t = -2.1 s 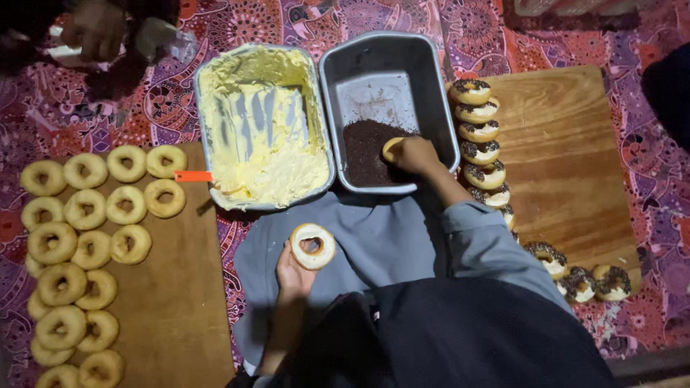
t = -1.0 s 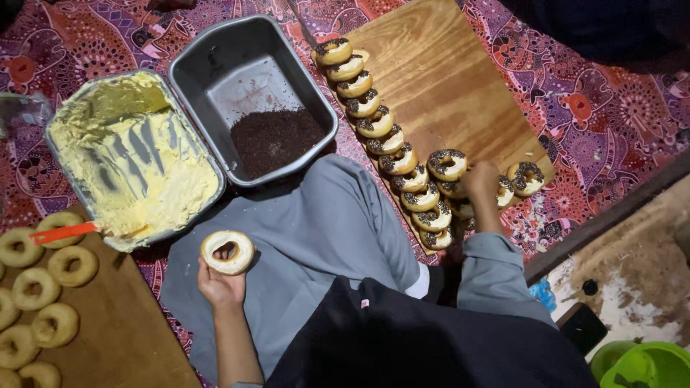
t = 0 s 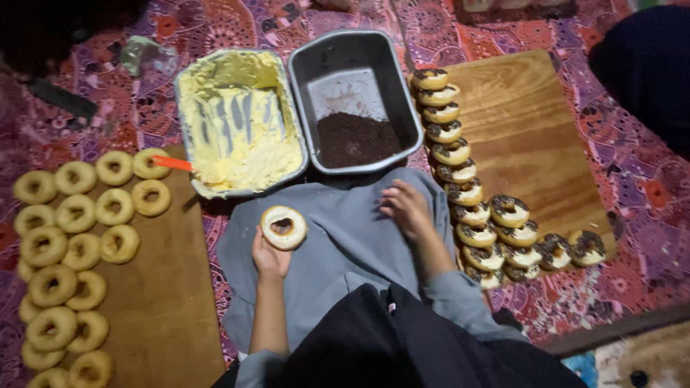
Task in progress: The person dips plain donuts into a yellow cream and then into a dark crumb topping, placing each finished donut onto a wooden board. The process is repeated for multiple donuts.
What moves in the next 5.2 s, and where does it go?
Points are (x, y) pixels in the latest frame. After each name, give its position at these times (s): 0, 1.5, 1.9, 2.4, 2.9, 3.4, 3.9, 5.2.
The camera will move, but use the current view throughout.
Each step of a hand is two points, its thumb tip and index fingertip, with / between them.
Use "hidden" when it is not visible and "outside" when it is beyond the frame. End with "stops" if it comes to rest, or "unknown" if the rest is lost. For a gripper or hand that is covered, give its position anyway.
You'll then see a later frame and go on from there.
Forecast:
ring donut: (282, 227) (312, 227) (347, 167) (349, 147) (512, 178) (501, 194) stops
ring donut: (91, 371) (91, 371) (91, 371) (91, 371) (91, 371) (91, 371) (80, 381) (230, 211)
ring donut: (51, 328) (51, 328) (51, 328) (51, 328) (51, 328) (51, 328) (51, 328) (240, 231)
left hand: (257, 226)/(274, 215) (296, 209)/(308, 205) (296, 210)/(306, 207) (299, 215)/(306, 210) (301, 214)/(308, 209) (263, 226)/(274, 213) (101, 374)/(96, 385) (227, 234)/(239, 224)
right hand: (397, 191)/(395, 182) (356, 178)/(345, 182) (364, 157)/(358, 163) (353, 153)/(349, 142) (538, 187)/(534, 177) (528, 191)/(533, 188) (456, 191)/(458, 184) (256, 217)/(251, 197)

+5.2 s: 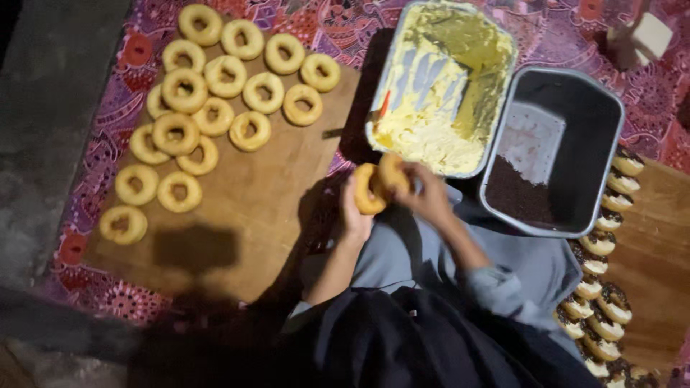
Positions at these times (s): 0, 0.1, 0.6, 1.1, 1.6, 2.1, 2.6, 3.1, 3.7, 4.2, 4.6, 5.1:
ring donut: (392, 176) (419, 128) (453, 135) (423, 143) (424, 193) (469, 237) (475, 207) (511, 183) (622, 288) (606, 280) stops
ring donut: (368, 189) (367, 186) (395, 169) (377, 188) (390, 209) (437, 224) (426, 212) (410, 224) (418, 214) (468, 250) (517, 183) (610, 242)
left hand: (349, 180)/(361, 176) (343, 177)/(362, 176) (414, 183)/(397, 168) (346, 183)/(367, 172) (369, 188)/(394, 183) (422, 211)/(436, 201) (400, 194)/(422, 189) (387, 206)/(406, 206) (395, 196)/(412, 196) (454, 221)/(465, 226) (410, 191)/(422, 194) (392, 189)/(410, 191)
right hand: (395, 187)/(403, 166) (415, 147)/(415, 132) (456, 143)/(462, 122) (411, 155)/(409, 135) (419, 213)/(421, 182) (448, 259)/(467, 229) (477, 230)/(481, 199) (515, 190)/(517, 180) (644, 300)/(647, 296) (548, 258)/(523, 238) (503, 181)/(503, 167) (634, 251)/(626, 235)

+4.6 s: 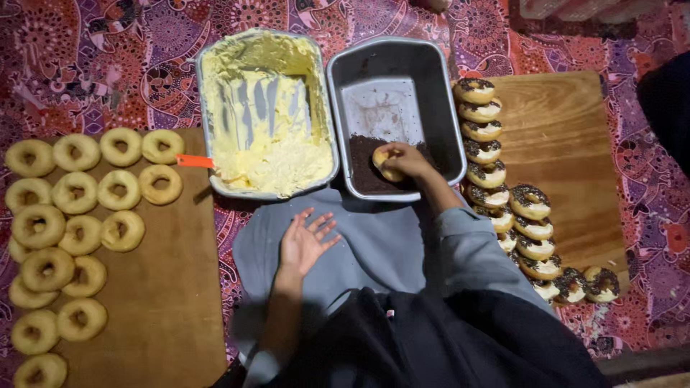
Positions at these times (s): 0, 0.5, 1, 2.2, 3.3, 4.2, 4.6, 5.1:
ring donut: (388, 162) (489, 175) (506, 183) stops
ring donut: (81, 319) (81, 319) (81, 319) (74, 320) (241, 179) (370, 135) (366, 155) (514, 158)
ring donut: (34, 332) (34, 332) (34, 332) hidden (245, 219) (277, 222) (290, 227) (287, 219)
left hand: (297, 216)/(313, 212) (278, 223)/(296, 216) (174, 297)/(186, 290) (228, 241)/(219, 231) (220, 216)/(236, 202) (249, 213)/(271, 204) (264, 218)/(284, 218) (258, 213)/(281, 211)
right hand: (384, 163)/(379, 151) (519, 170)/(509, 159) (537, 181)/(540, 180) (411, 213)/(409, 206) (250, 206)/(240, 193) (371, 140)/(371, 122) (372, 160)/(368, 147) (532, 160)/(538, 153)

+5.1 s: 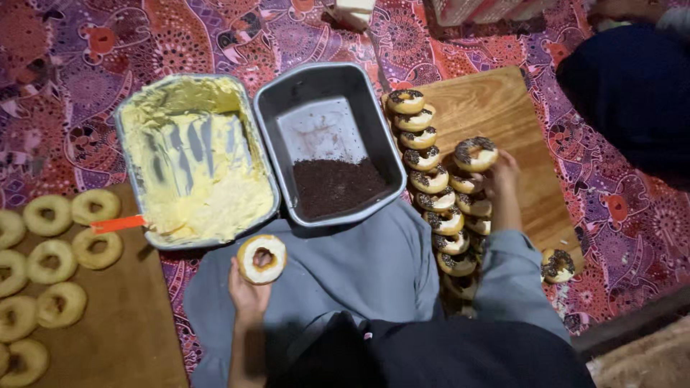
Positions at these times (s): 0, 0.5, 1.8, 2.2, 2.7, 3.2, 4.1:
ring donut: (475, 154) (460, 162) stops
ring donut: (261, 259) (326, 256) (475, 128) (450, 141) stops
ring donut: outside outside outside outside outside outside (217, 209)
ring donut: outside outside outside outside outside outside (201, 283)
left hand: (230, 257)/(253, 251) (304, 241)/(330, 237) (230, 257)/(248, 246) (124, 369)/(139, 350) outside outside (173, 284)/(187, 276)
right hand: (492, 154)/(496, 146) (403, 190)/(386, 192) (484, 126)/(496, 117) (459, 158)/(462, 139) (426, 200)/(426, 185) (390, 216)/(387, 205) (232, 218)/(223, 204)

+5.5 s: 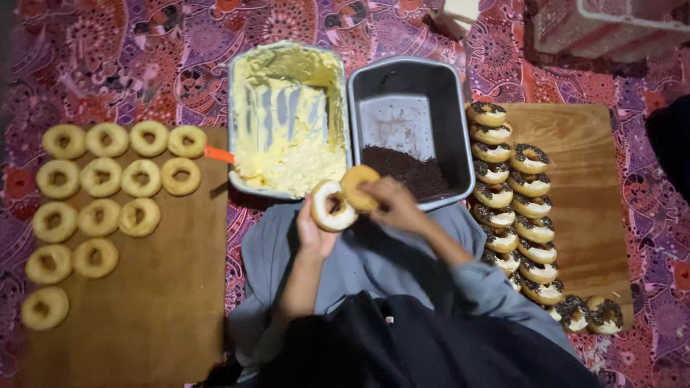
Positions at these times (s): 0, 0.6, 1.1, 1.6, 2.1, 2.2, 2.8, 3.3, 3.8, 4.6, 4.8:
ring donut: (361, 188) (437, 167) (533, 128) (533, 138) stops
ring donut: (333, 206) (338, 222) (352, 218) (396, 233) (396, 162) (396, 163) (564, 118) (531, 120) stops
ring donut: (95, 258) (95, 258) (95, 258) (95, 258) (95, 258) (95, 258) (95, 258) (95, 258) (85, 273) (287, 213) (248, 235)
ring donut: (44, 308) (44, 308) (44, 308) (44, 308) (44, 308) (44, 308) (44, 308) (44, 308) (44, 308) (248, 237) (244, 223)
left hand: (304, 197)/(330, 187) (312, 213)/(339, 206) (329, 204)/(355, 198) (379, 206)/(404, 212) (305, 218)/(315, 215) (319, 219)/(324, 217) (293, 220)/(292, 216) (151, 312)/(152, 310) (100, 275)/(90, 272) (250, 230)/(250, 219) (241, 221)/(259, 210)
right hand: (373, 209)/(370, 182) (456, 163)/(444, 152) (547, 132)/(556, 125) (412, 207)/(396, 209) (396, 173)/(393, 160) (402, 171)/(399, 159) (582, 104)/(586, 99) (526, 138)/(525, 128) (483, 191)/(481, 178) (298, 208)/(297, 193) (270, 259)/(265, 230)

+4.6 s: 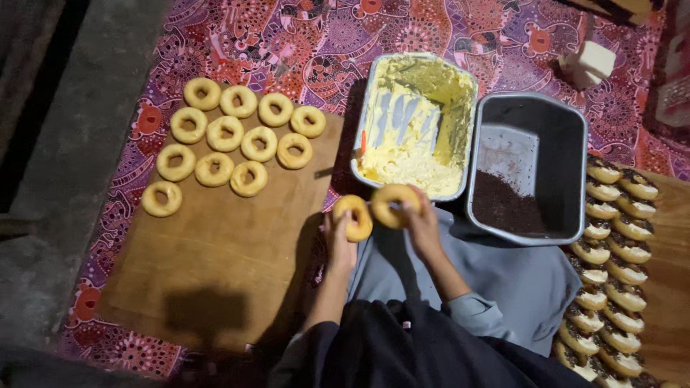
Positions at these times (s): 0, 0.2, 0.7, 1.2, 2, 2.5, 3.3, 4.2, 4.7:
ring donut: (395, 205) (366, 215) (397, 174) (387, 191) (470, 223) (502, 186) (673, 372) (678, 379) (678, 379)
ring donut: (351, 218) (351, 204) (358, 212) (368, 216) (430, 223) (410, 230) (436, 237) (516, 187) (533, 218)
left hand: (345, 212)/(343, 202) (339, 202)/(353, 196) (329, 204)/(346, 197) (343, 205)/(366, 196) (404, 203)/(429, 203) (382, 216)/(403, 217) (408, 217)/(428, 218) (392, 227)/(375, 214) (438, 258)/(432, 230)
right hand: (400, 204)/(399, 190) (367, 244)/(369, 216) (392, 185)/(390, 171) (389, 208)/(389, 190) (467, 252)/(460, 223) (493, 194)/(492, 183) (686, 379)/outside (499, 189)/(499, 182) (550, 219)/(535, 206)

